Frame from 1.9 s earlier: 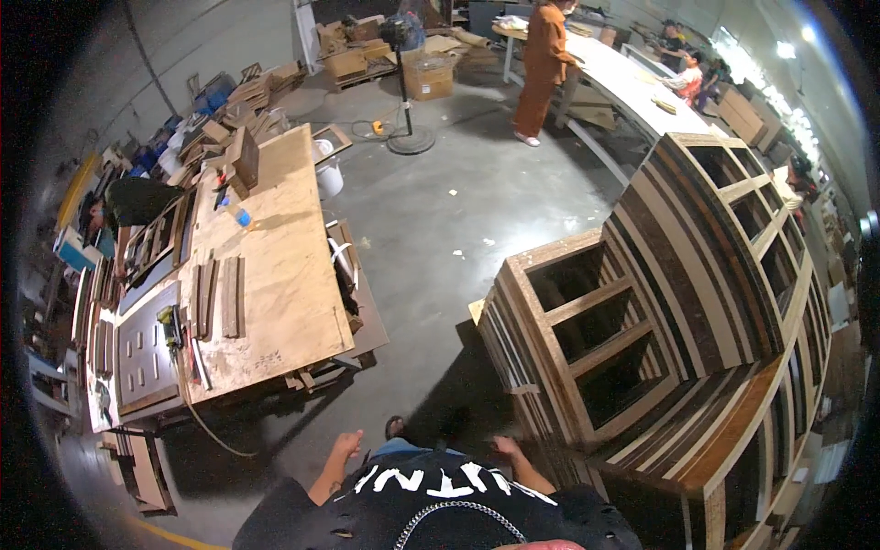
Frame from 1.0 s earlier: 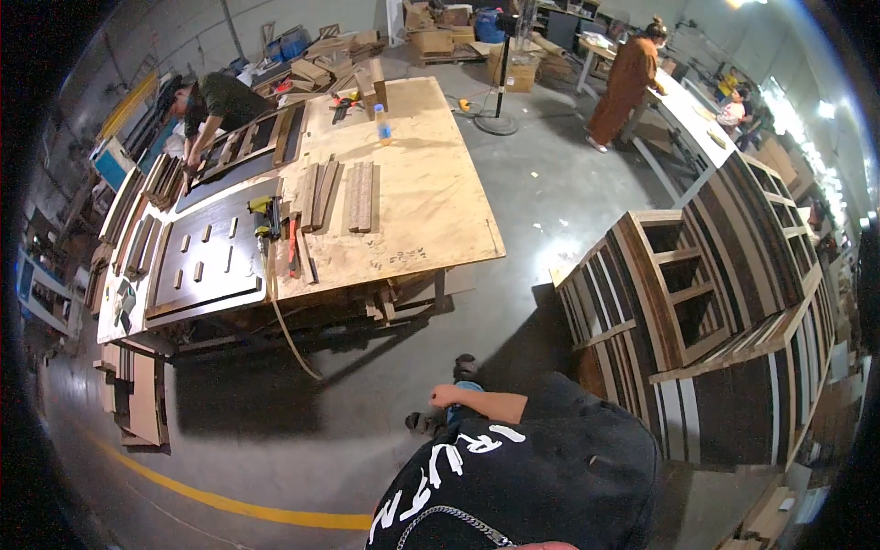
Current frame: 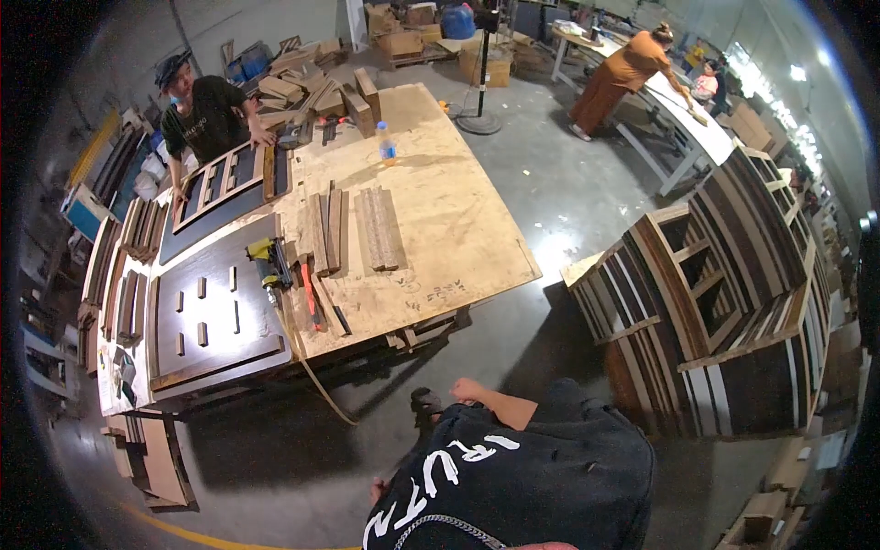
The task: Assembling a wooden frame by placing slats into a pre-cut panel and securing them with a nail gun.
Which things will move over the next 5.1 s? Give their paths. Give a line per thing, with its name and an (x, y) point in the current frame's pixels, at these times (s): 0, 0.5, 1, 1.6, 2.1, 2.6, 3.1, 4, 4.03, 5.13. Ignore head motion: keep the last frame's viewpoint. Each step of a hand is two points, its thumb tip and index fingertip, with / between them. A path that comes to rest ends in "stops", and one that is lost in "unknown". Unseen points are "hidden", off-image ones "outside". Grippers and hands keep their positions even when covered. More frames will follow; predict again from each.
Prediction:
narrow white-edged chipboard slat: (316, 234) (316, 234) (316, 234) (316, 234) (316, 234) (316, 234) (316, 234) (327, 224) (328, 224) (191, 310)
narrow white-edged chipboard slat: (326, 234) (326, 234) (326, 234) (326, 234) (326, 234) (326, 234) (326, 234) (335, 222) (337, 222) (190, 303)
left hand: (371, 468)/(383, 473) (352, 450)/(364, 457) (317, 444)/(328, 452) (306, 470)/(315, 472) (269, 432)/(278, 439) (232, 350)/(231, 349) (232, 349)/(221, 333) (236, 349)/(227, 332) (236, 350)/(227, 333) (200, 350)/(199, 341)
right hand: (448, 394)/(457, 400) (449, 382)/(454, 393) (418, 407)/(422, 406) (367, 393)/(373, 395) (293, 333)/(299, 323) (291, 307)/(299, 295) (349, 266)/(362, 252) (353, 267)/(367, 259) (353, 269)/(367, 261) (204, 338)/(213, 337)

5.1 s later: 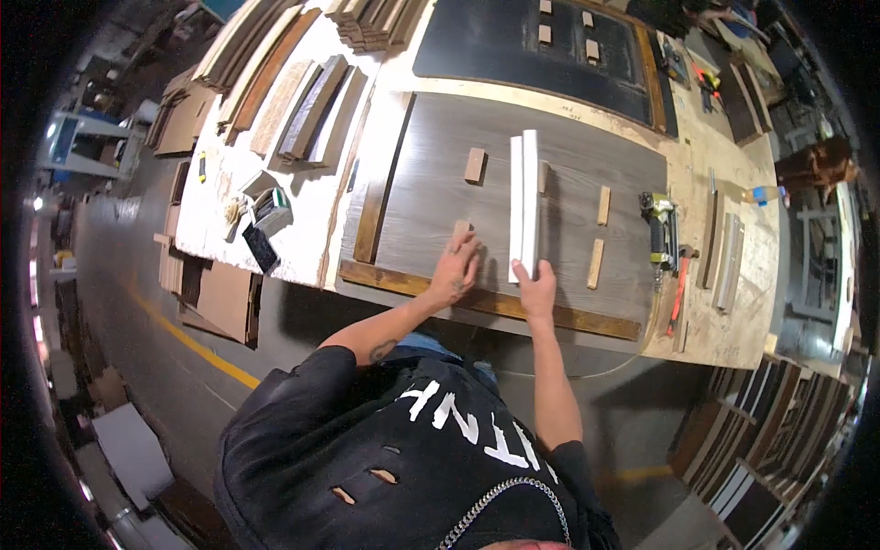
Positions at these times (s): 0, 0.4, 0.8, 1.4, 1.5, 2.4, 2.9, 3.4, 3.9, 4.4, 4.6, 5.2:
narrow white-edged chipboard slat: (516, 209) (482, 206) stops
narrow white-edged chipboard slat: (529, 205) (515, 199) (561, 217) (543, 219) stops
wide chipboard slat: hidden hidden hidden hidden hidden (341, 118) (355, 108) (374, 146) (408, 179) (409, 180) (404, 178) (598, 244)
wide chipboard slat: hidden hidden hidden hidden hidden (350, 122) (364, 112) (365, 141) (306, 161) (293, 189) (322, 185) (403, 177)
left hand: (477, 258)/(479, 243) (434, 223)/(431, 206) (503, 230)/(500, 193) (482, 229)/(480, 194) unknown
right hand: (518, 261)/(527, 261) (504, 263)/(521, 265) (546, 271)/(568, 273) (528, 247)/(547, 238) (529, 244)/(548, 237) (529, 260)/(549, 256) (445, 265)/(461, 265) (386, 208)/(411, 203) (399, 192)/(425, 187) (397, 188)/(431, 186) (392, 190)/(424, 186) (576, 242)/(595, 236)

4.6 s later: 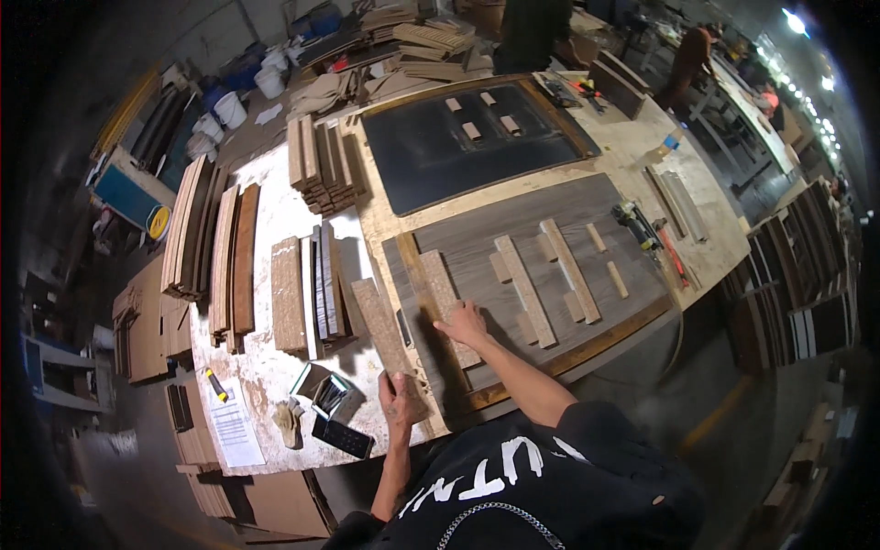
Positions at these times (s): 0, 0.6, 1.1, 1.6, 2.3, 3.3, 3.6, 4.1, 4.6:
wide chipboard slat: (450, 308) (619, 266) (613, 251) (608, 254) (607, 253) stops
wide chipboard slat: (389, 348) (446, 308) (430, 313) (429, 318) (449, 320) (449, 309) stops
left hand: (400, 373)/(401, 370) (462, 313)/(435, 304) (443, 327)/(410, 320) (440, 335)/(412, 327) (472, 345)/(442, 334) (535, 348)/(540, 326) (525, 358)/(535, 332) (524, 376)/(524, 358) (319, 350)/(327, 345)
right hand: (439, 325)/(461, 307) (605, 274)/(608, 263) (605, 264)/(614, 253) (599, 269)/(608, 255) (591, 270)/(597, 257) (574, 329)/(579, 300) (545, 343)/(554, 323) (537, 336)/(546, 318) (543, 334)/(550, 320)

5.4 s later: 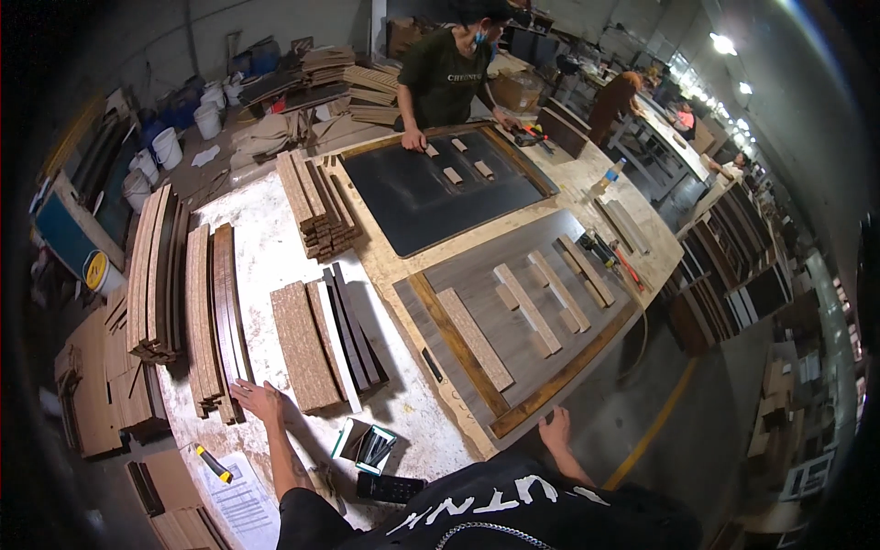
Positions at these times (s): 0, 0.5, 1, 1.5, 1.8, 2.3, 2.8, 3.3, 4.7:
long brown-faced chipboard rail: (230, 309) (240, 308) (236, 299) (483, 247) (607, 319) (586, 336) (580, 344) (571, 356) (571, 358)
long brown-faced chipboard rail: (224, 319) (229, 312) (229, 302) (476, 239) (621, 318) (677, 330) (669, 318) (669, 311) (499, 259)
left hand: (266, 381)/(239, 379) (256, 365)/(235, 364) (225, 334)/(229, 340) (458, 400)/(433, 377) (549, 389)/(542, 379) (530, 388)/(522, 374) (566, 362)/(556, 349) (550, 380)/(548, 365) (530, 356)/(523, 344)
right hand: (542, 420)/(555, 407) (541, 421)/(555, 410) (548, 404)/(559, 394) (538, 325)/(510, 307) (604, 321)/(591, 326) (675, 320)/(668, 323) (678, 302)/(670, 303) (675, 290)/(671, 290) (505, 263)/(497, 254)

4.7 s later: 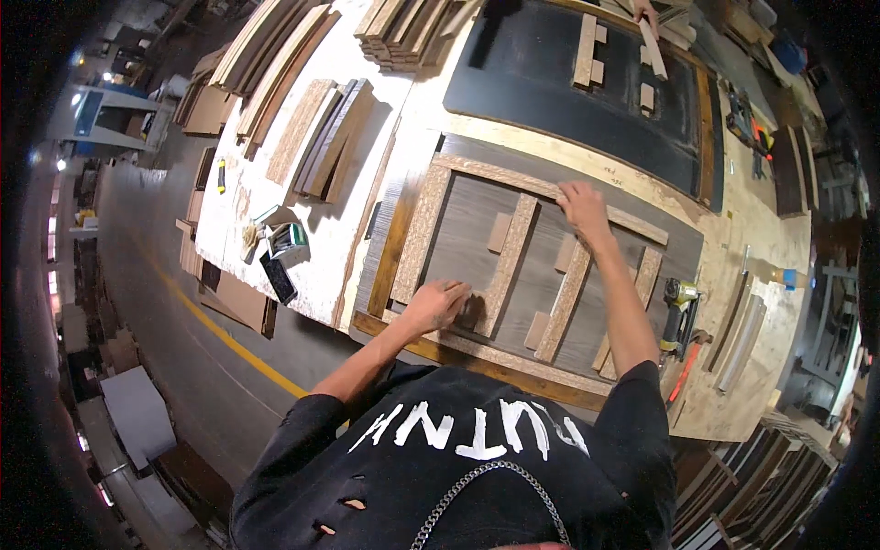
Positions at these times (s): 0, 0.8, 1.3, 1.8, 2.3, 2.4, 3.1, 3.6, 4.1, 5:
wide chipboard slat: (642, 289) (626, 327) (634, 315) (621, 319) (645, 327) (637, 312) (615, 329) stops
long brown-faced chipboard rail: (553, 191) (565, 215) (570, 207) (570, 215) (553, 201) stops
left hand: (460, 304)/(468, 287) (483, 203)/(492, 179) (479, 197)/(488, 169) (474, 200)/(484, 172) (477, 230)/(477, 202) (458, 250)/(454, 227) (318, 296)/(287, 290) (317, 287)/(282, 283) (314, 287)/(282, 278) (316, 302)/(296, 288)
right hand: (562, 203)/(563, 187) (641, 256)/(650, 244) (639, 259)/(667, 255) (635, 258)/(665, 259) (636, 293)/(659, 281) (632, 302)/(657, 296) (506, 308)/(539, 297) (446, 310)/(472, 294) (453, 320)/(479, 305) (455, 322)/(481, 308)

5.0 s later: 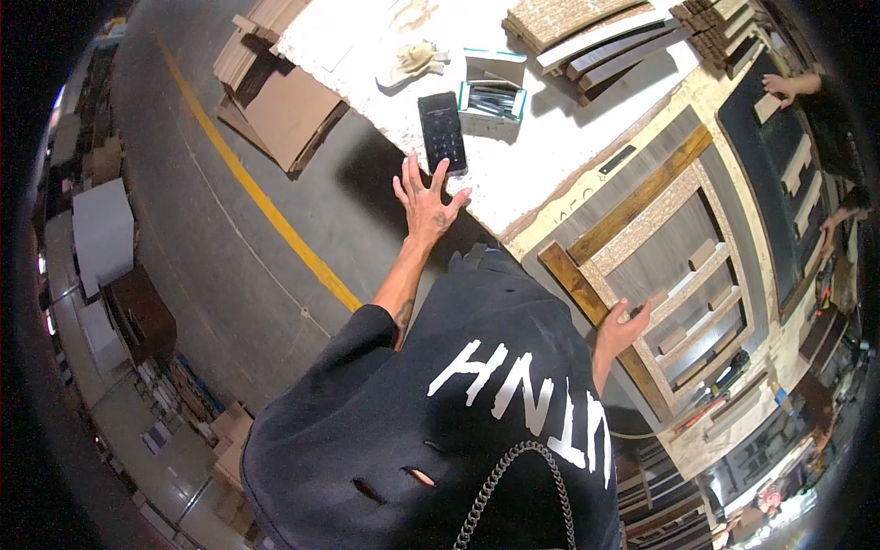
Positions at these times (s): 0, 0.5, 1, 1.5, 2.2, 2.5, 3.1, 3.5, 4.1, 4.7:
long brown-faced chipboard rail: (729, 243) (729, 243) (729, 243) (729, 243) (729, 243) (729, 243) (729, 243) (729, 243) (729, 243) (704, 230)
left hand: (467, 193)/(448, 163) (461, 180)/(431, 149) (456, 171)/(433, 140) (509, 199)/(491, 163) (646, 283)/(647, 260) (731, 344)/(735, 336) (596, 228)/(579, 218) (451, 185)/(409, 157) (601, 219)/(587, 188) (735, 319)/(745, 304)

